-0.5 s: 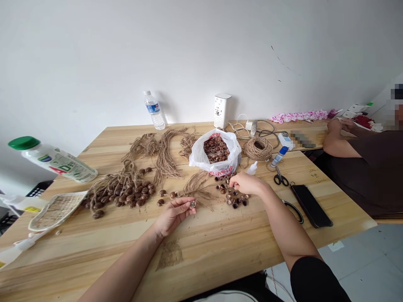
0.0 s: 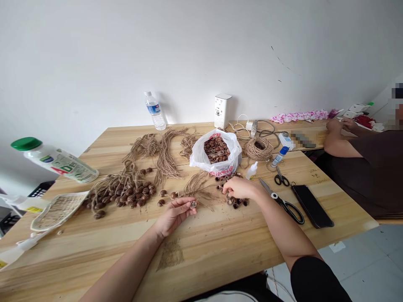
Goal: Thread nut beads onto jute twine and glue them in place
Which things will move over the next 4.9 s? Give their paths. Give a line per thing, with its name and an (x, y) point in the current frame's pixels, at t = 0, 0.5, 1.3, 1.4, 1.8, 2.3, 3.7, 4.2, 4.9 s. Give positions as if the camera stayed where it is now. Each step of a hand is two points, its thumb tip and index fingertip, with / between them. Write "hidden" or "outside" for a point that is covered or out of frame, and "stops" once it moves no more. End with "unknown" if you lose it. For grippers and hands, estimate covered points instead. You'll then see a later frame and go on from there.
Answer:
right hand: (232, 194)/(224, 196) (238, 193)/(236, 193) (212, 196)/(211, 197) (205, 198)/(203, 198) (199, 204)/(198, 206) (199, 205)/(198, 204) (197, 209)/(195, 207) (197, 207)/(196, 207) (197, 205)/(200, 202)

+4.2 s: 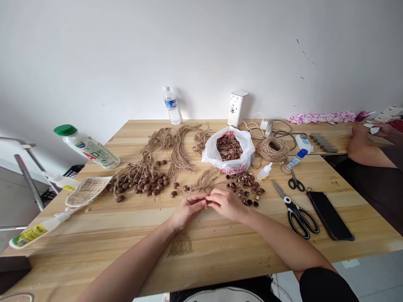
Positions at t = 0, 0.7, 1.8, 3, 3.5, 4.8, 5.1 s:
jute twine strand: hidden hidden hidden (206, 194) (206, 195) (208, 195) (211, 201)
left hand: (205, 203)/(208, 195) (206, 202)/(206, 193) (205, 202)/(207, 193) (200, 191)/(203, 196) (201, 193)/(199, 198) (202, 197)/(200, 198) (205, 203)/(209, 189)
right hand: (208, 203)/(207, 203) (208, 200)/(211, 198) (209, 197)/(209, 202) (214, 186)/(211, 195) stops

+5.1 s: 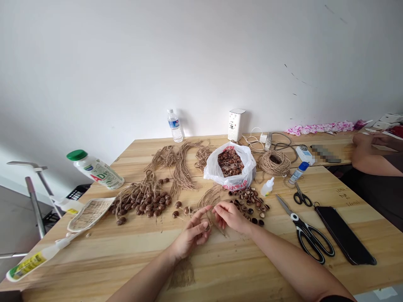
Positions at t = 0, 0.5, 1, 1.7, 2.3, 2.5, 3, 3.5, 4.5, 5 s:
jute twine strand: (214, 221) (215, 224) (215, 224) (215, 229) (215, 229) (215, 230) (215, 230) stops
dark hollow nut shell: hidden hidden hidden (231, 202) (231, 202) (231, 203) (238, 190) (215, 216) (214, 212) (222, 200)
right hand: (215, 207)/(215, 215) (215, 209)/(215, 210) (215, 207)/(216, 210) (238, 207)/(235, 204) (233, 204)/(231, 203) (234, 203)/(232, 206) (238, 189)/(235, 191) (217, 216)/(216, 217) (216, 215)/(215, 216) (223, 201)/(223, 203)

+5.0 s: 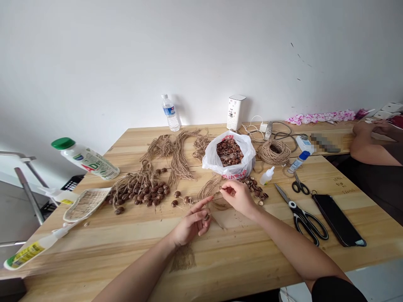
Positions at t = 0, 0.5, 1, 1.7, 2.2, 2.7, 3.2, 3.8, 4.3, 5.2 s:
brown nut shell bead: (206, 217) (206, 215) (200, 202) hidden hidden hidden (186, 194) stops
jute twine strand: (216, 221) (216, 220) (206, 207) (205, 199) (204, 197) stops
dark hollow nut shell: (222, 190) (215, 195) (211, 218) (214, 209) (214, 206) (216, 212) (216, 209) stops
left hand: (206, 213)/(213, 198) (206, 210)/(211, 203) (202, 204)/(201, 195) (200, 205)/(203, 201) (195, 204)/(197, 204) (191, 202)/(193, 200) (178, 204)/(182, 202) (191, 203)/(184, 185) (212, 228)/(206, 235) (215, 233)/(205, 239)
right hand: (222, 190)/(222, 192) (220, 198)/(217, 202) (213, 220)/(213, 218) (216, 212)/(215, 211) (217, 208)/(216, 211) (216, 218)/(218, 216) (216, 213)/(217, 212) (219, 201)/(217, 201) (239, 178)/(242, 185) (247, 198)/(239, 197)

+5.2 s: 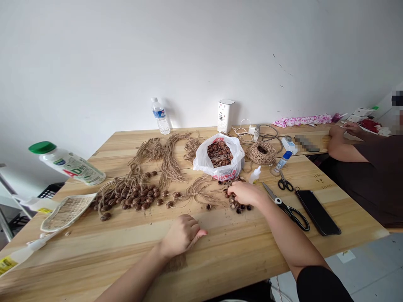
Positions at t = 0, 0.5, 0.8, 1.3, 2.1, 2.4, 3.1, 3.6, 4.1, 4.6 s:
dark hollow nut shell: hidden (233, 194) (231, 195) (215, 210) (203, 222) (201, 214) (199, 211) (202, 213) stops
small white glue bottle: (255, 175) (255, 175) (255, 175) (255, 175) (255, 175) (252, 174) (245, 169) (222, 206) (214, 214) (220, 192)
left hand: (205, 231)/(196, 238) (198, 222)/(202, 224) (197, 221)/(205, 219) (204, 218)/(210, 223) (205, 223)/(209, 224) (200, 216)/(204, 209) (197, 214)/(201, 206) (199, 215)/(204, 209) stops
right hand: (237, 196)/(229, 196) (240, 193)/(234, 196) (237, 195)/(232, 196) (217, 210)/(214, 212) (206, 220)/(204, 226) (236, 174)/(236, 163) (242, 175)/(239, 167) (222, 216)/(215, 202) (209, 229)/(205, 211) (213, 195)/(213, 192)

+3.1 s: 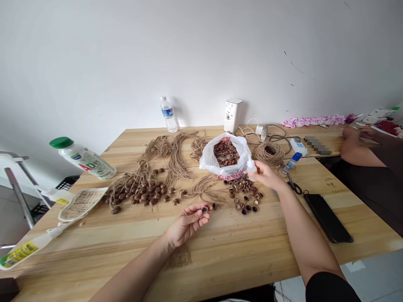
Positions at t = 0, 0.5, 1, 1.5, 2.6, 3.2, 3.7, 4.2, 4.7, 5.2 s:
dark hollow nut shell: (205, 210) (208, 212) (208, 216) stops
small white glue bottle: (252, 169) (229, 206) (221, 213) (227, 192) (223, 193) stops
left hand: (203, 213)/(206, 205) (205, 214)/(209, 208) (206, 216)/(210, 212) stops
right hand: (249, 175)/(246, 167) (229, 216)/(222, 202) (215, 229)/(212, 210) (220, 195)/(219, 191) (220, 186)/(218, 192) stops

